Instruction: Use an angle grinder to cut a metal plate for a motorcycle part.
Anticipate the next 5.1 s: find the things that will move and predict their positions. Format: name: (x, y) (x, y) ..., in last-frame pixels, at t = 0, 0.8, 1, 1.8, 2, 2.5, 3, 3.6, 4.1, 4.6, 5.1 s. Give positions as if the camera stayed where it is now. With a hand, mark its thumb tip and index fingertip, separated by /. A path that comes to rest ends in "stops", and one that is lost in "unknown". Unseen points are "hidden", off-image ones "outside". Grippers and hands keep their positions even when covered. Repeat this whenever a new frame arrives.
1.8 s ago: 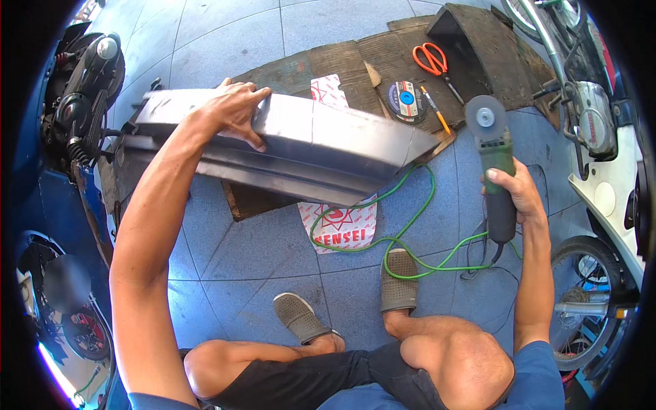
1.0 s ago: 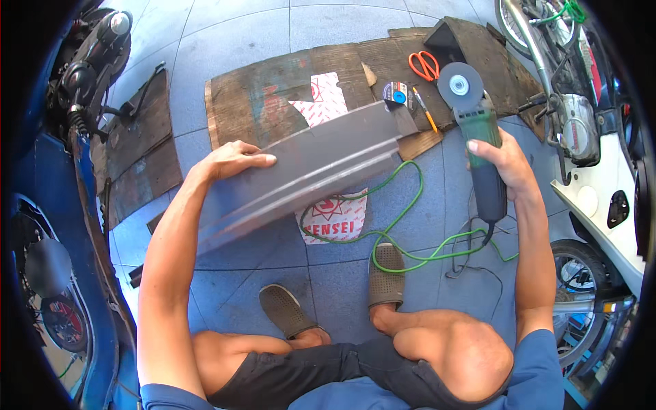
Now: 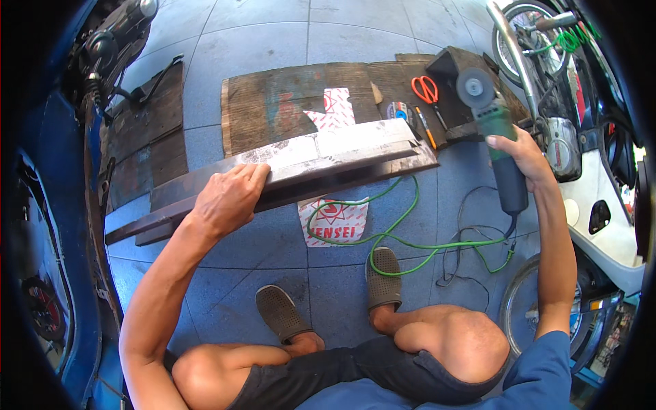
long folded grey metal plate: (285, 172) (384, 98) (359, 84) (279, 110) (282, 114) (282, 111) (277, 113) (275, 113) (284, 118) (289, 120) (292, 121)
green corded angle grinder: (498, 138) (567, 239) (562, 240) (461, 177) (442, 181) (442, 174) (430, 178) (435, 186) (405, 143) (391, 145) (389, 144)
left hand: (250, 194)/(259, 175) (355, 50)/(377, 48) (316, 10)/(334, 9) (247, 71)/(255, 51) (273, 76)/(250, 78) (269, 78)/(262, 81) (271, 66)/(261, 71) (254, 57)/(247, 61) (253, 64)/(262, 76) (261, 74)/(262, 82) (263, 76)/(267, 84)
right hand: (491, 140)/(493, 137) (569, 236)/(560, 235) (563, 240)/(555, 240) (456, 186)/(455, 174) (434, 187)/(435, 177) (433, 181)/(434, 172) (425, 177)/(423, 186) (426, 181)/(424, 187) (409, 162)/(408, 136) (398, 165)/(393, 130) (396, 164)/(390, 131)

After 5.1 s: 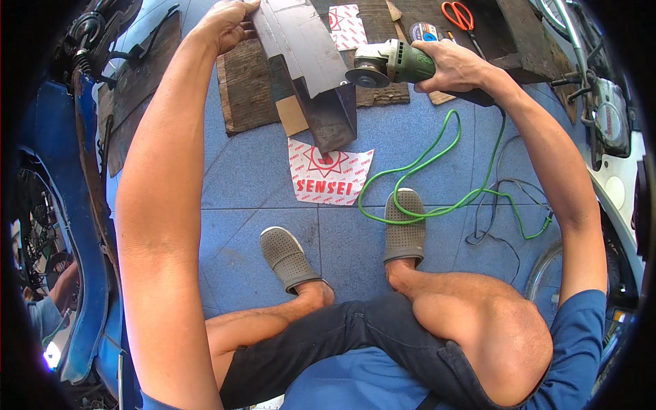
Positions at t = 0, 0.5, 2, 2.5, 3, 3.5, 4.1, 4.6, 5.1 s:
green corded angle grinder: (414, 65) (413, 63) (407, 57) (395, 54) (407, 58) (416, 55) (406, 59) (399, 57) (397, 56)
right hand: (423, 88)/(415, 50) (424, 87)/(414, 44) (414, 79)/(403, 43) (412, 79)/(400, 46) (417, 83)/(403, 45) (428, 79)/(415, 43) (417, 81)/(404, 44) (414, 83)/(401, 44) (408, 80)/(397, 45)

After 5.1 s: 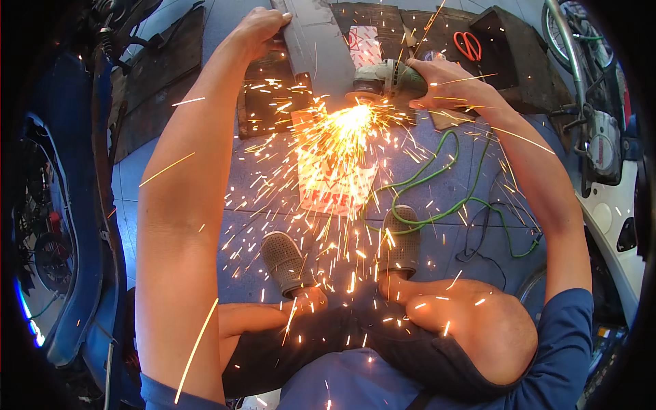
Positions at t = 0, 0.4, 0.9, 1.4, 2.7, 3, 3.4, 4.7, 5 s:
long folded grey metal plate: (318, 56) (315, 56) (318, 56) (315, 56) (318, 51) (315, 47) (332, 30) (338, 44) (338, 43)
green corded angle grinder: (408, 82) (405, 81) (406, 80) (400, 81) (412, 85) (439, 81) (456, 85) (446, 96) (445, 94)
left hand: (292, 12)/(292, 21) (283, 12)/(285, 21) (291, 12)/(290, 22) (291, 12)/(291, 21) (293, 13)/(293, 21) (306, 10)/(296, 13) (319, 16)/(299, 14) (331, 9)/(306, 22) (330, 10)/(307, 22)
right hand: (416, 105)/(409, 71) (415, 105)/(405, 70) (414, 105)/(404, 64) (409, 104)/(401, 66) (419, 105)/(413, 72) (434, 100)/(441, 76) (454, 107)/(459, 86) (442, 120)/(449, 104) (440, 119)/(447, 101)

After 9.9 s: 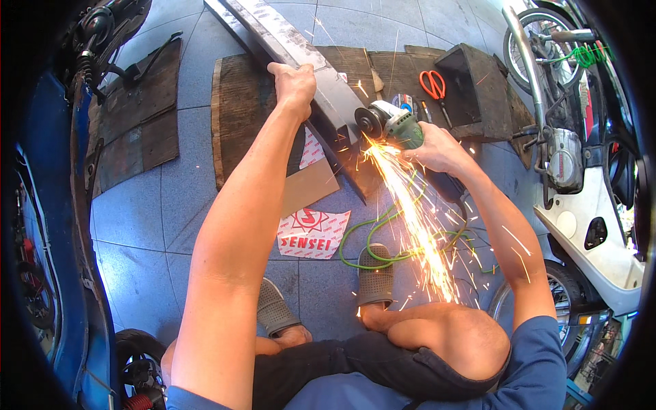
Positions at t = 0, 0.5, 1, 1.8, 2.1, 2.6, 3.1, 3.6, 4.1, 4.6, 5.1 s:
green corded angle grinder: (407, 133) (403, 130) (404, 129) (403, 132) (403, 128) (399, 125) (398, 126) (399, 122) (396, 118) stops
right hand: (406, 158)/(414, 140) (401, 157)/(408, 136) (403, 156)/(411, 135) (402, 157)/(410, 139) (401, 153)/(410, 133) (396, 151)/(411, 130) (396, 150)/(408, 133) (395, 146)/(404, 128) (394, 142)/(404, 125) (390, 140)/(401, 129) (390, 138)/(399, 125)

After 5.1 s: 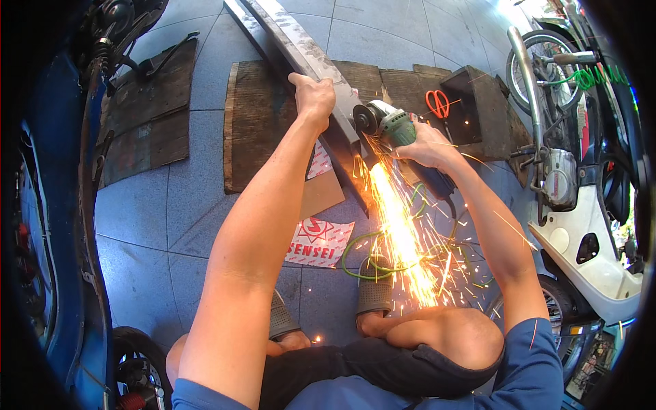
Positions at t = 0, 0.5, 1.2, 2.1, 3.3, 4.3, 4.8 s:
long folded grey metal plate: (334, 94) (333, 94) (331, 94) (327, 87) (324, 87) (338, 87) (316, 122)
green corded angle grinder: (401, 131) (398, 130) (393, 127) (392, 120) (387, 118) (499, 178) (507, 170)
left hand: (327, 81)/(306, 81) (325, 81)/(305, 81) (325, 80)/(304, 81) (327, 81)/(306, 82) (325, 79)/(305, 80) (310, 70)/(304, 68) (319, 131)/(297, 127)
right hand: (396, 154)/(404, 142) (394, 153)/(405, 142) (391, 151)/(402, 137) (388, 143)/(399, 133) (383, 143)/(399, 134) (493, 177)/(491, 172) (498, 170)/(499, 165)

